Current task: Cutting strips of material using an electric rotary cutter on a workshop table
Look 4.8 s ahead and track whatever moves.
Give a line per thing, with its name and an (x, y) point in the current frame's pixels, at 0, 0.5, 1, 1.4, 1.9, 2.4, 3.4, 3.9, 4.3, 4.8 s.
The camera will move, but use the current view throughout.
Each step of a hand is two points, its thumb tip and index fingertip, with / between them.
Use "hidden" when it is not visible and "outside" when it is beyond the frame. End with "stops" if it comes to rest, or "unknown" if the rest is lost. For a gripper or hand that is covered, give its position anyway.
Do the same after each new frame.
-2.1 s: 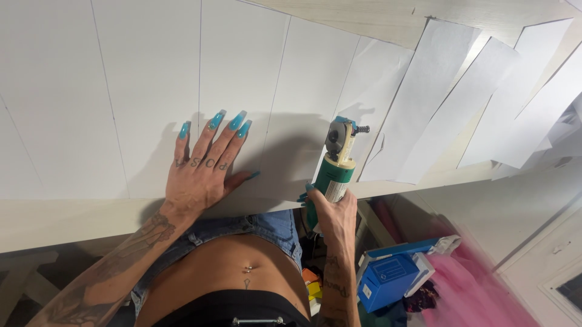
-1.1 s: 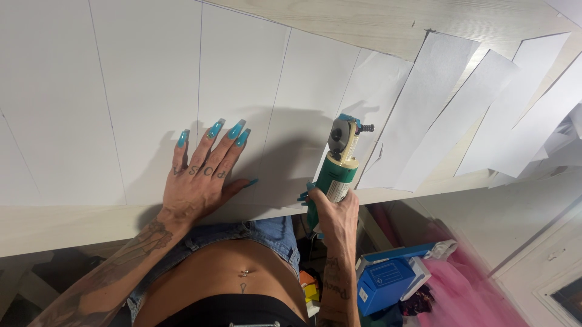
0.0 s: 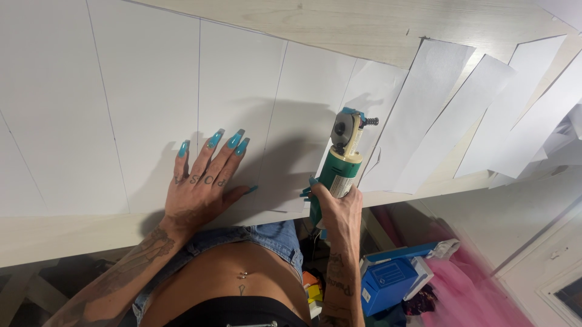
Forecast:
green electric rotary cutter: (339, 166) (342, 160) (343, 156) (345, 152) (346, 148) (348, 142) (357, 125) (379, 118) (480, 265) (307, 260)
left hand: (252, 181)/(247, 145) (253, 182)/(247, 146) (252, 182)/(248, 146) (252, 183)/(247, 146) (251, 182)/(246, 146) (252, 183)/(246, 147) (251, 183)/(247, 147) (250, 186)/(247, 152) (264, 180)/(264, 151) (200, 180)/(190, 153)
right hand: (309, 189)/(317, 192) (311, 183)/(320, 185) (312, 178)/(322, 178) (312, 173)/(324, 173) (313, 171)/(323, 173) (314, 165)/(324, 168) (319, 150)/(332, 150) (349, 138)/(351, 133) (421, 265)/(432, 244) (294, 282)/(302, 278)

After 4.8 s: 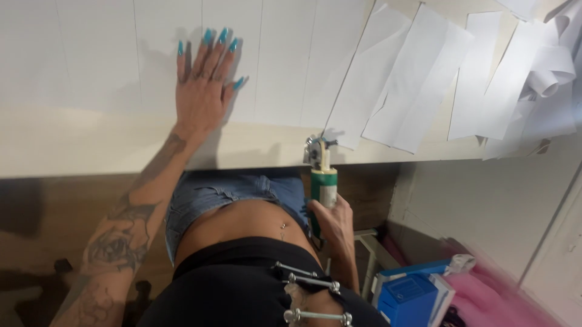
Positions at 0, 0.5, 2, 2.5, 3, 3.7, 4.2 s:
green electric rotary cutter: (323, 184) (300, 175) (312, 174) (439, 232) (445, 244) (355, 233) (356, 255)
left hand: (237, 81)/(235, 46) (234, 94)/(232, 63) (259, 110)/(270, 81) (23, 2)/outside (155, 130)/(116, 97) (222, 228)/(218, 224) (213, 258)/(211, 250)
right hand: (311, 206)/(318, 207) (288, 190)/(295, 190) (295, 190)/(307, 189) (404, 242)/(407, 217) (417, 255)/(415, 229) (355, 228)/(348, 223) (359, 252)/(354, 246)

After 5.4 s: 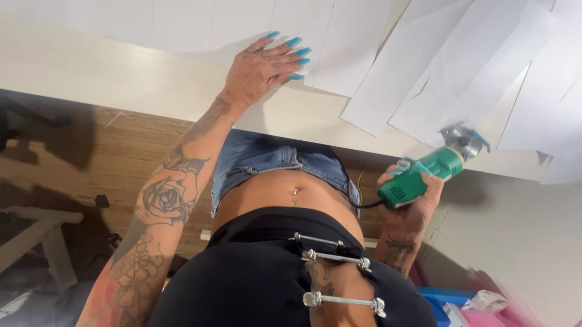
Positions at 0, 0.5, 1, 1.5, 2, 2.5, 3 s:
green electric rotary cutter: (433, 168) (416, 161) (314, 149) (313, 136) (310, 132) (352, 173) (424, 127)
left hand: (293, 72)/(304, 64) (278, 80)/(293, 49) (281, 71)/(292, 46) (278, 71)/(289, 46) (231, 28)/outside (39, 6)/outside (79, 50)/(41, 39)
right hand: (423, 173)/(412, 162) (384, 178)/(388, 170) (299, 169)/(313, 170) (294, 157)/(305, 157) (294, 150)/(306, 152) (330, 188)/(335, 187) (394, 137)/(397, 127)

